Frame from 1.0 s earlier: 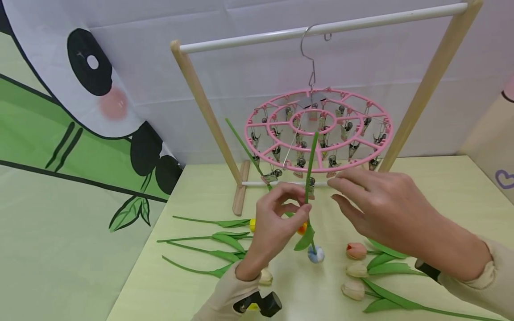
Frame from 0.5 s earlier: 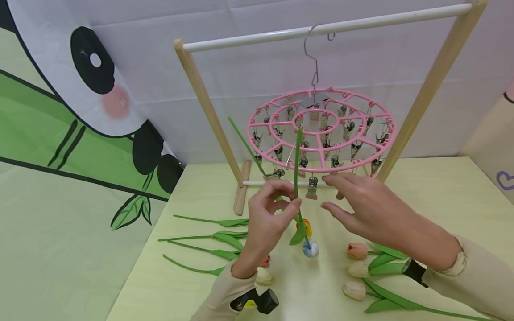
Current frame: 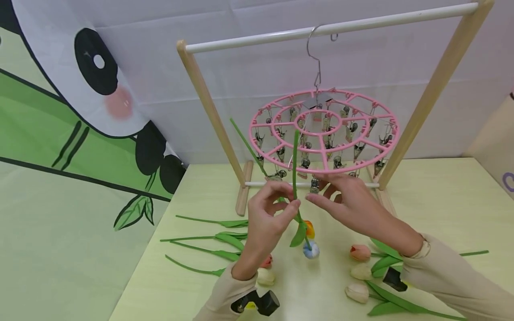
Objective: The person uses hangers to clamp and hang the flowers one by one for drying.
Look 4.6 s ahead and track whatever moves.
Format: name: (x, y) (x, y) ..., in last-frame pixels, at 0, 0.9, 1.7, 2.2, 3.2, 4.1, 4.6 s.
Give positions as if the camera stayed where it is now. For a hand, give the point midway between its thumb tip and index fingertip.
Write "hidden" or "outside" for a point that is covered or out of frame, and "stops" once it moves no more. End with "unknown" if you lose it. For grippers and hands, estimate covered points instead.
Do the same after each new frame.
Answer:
blue and white tulip: (298, 212) (297, 208) (302, 200) (306, 193) (305, 200) (301, 194) (292, 196)
left hand: (288, 197) (286, 193) (287, 187) (287, 181) (287, 183) (288, 182) (280, 181)
right hand: (301, 186) (303, 194) (315, 200) (323, 194) (324, 197) (314, 201) (309, 199)

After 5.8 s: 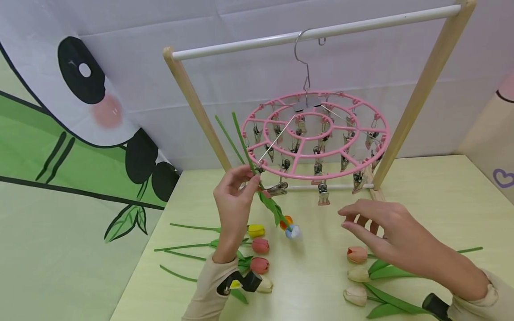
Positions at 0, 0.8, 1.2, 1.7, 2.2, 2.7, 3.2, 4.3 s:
blue and white tulip: (263, 193) (256, 181) (255, 182) (257, 173) stops
left hand: (250, 173) (233, 167) (236, 174) (262, 181) (276, 184) (283, 186) stops
right hand: (333, 223) (358, 219) (370, 218) (391, 213) (402, 219) (419, 228) (428, 238) (449, 251)

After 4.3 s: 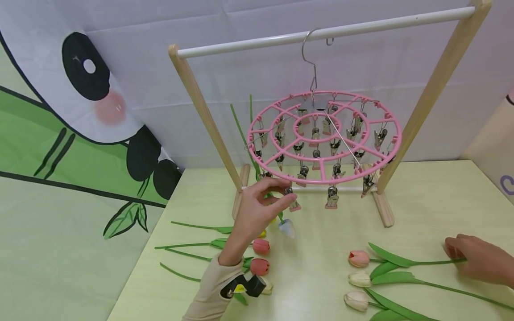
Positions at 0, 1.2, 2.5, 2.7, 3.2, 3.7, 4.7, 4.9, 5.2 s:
peach-pink tulip: (410, 263) (405, 262) (405, 257) (403, 253) (389, 242) (380, 237) (348, 227) (345, 226) (330, 224)
right hand: (450, 259) (453, 264) (454, 258) (455, 255) (454, 248) (451, 239) (430, 219) (426, 215) (417, 211)

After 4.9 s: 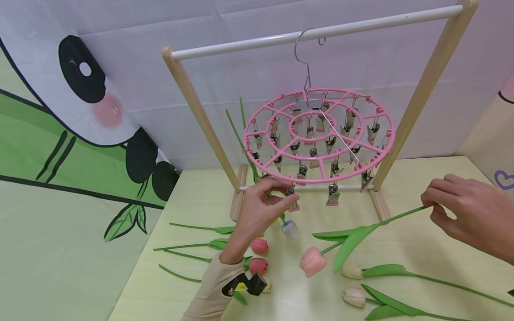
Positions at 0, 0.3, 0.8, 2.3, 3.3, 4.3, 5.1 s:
peach-pink tulip: (371, 227) (361, 227) (350, 227) (337, 232) (336, 236) (328, 237) (323, 230)
left hand: (288, 192) (288, 192) (288, 190) (283, 189) (309, 203) (328, 208) (317, 206)
right hand: (423, 206) (414, 203) (402, 195) (379, 187) (363, 185) (337, 189) (334, 192)

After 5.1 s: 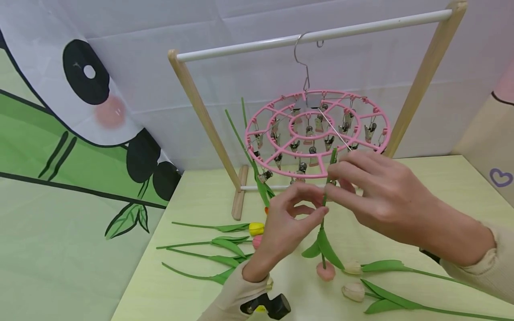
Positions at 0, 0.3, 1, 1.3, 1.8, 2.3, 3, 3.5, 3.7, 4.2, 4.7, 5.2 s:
peach-pink tulip: (323, 223) (315, 218) (294, 216) (287, 213) (281, 210) (277, 205) (277, 204) (277, 202) (276, 200) (278, 199) stops
left hand: (317, 201) (309, 201) (286, 196) (279, 194) (273, 191) (269, 186) (268, 185) (267, 184) (266, 183) (267, 180) stops

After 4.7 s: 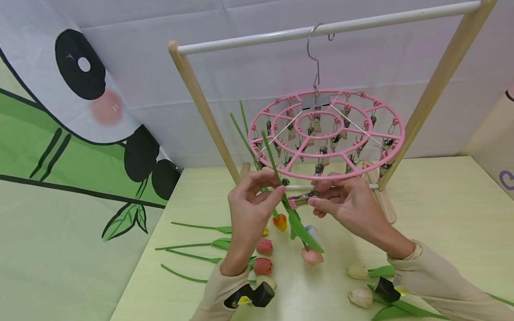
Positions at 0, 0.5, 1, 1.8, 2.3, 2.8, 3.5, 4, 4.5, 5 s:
peach-pink tulip: (287, 203) (289, 203) (288, 203) (261, 209) (253, 202) (253, 198) (249, 195) stops
left hand: (274, 182) (277, 184) (274, 184) (252, 190) (240, 186) (233, 181) (255, 190) (283, 198) (302, 206) (311, 207)
right hand: (306, 199) (302, 199) (297, 200) (303, 223) (318, 228) (336, 232) (361, 230) (376, 239) (396, 252) (411, 261)

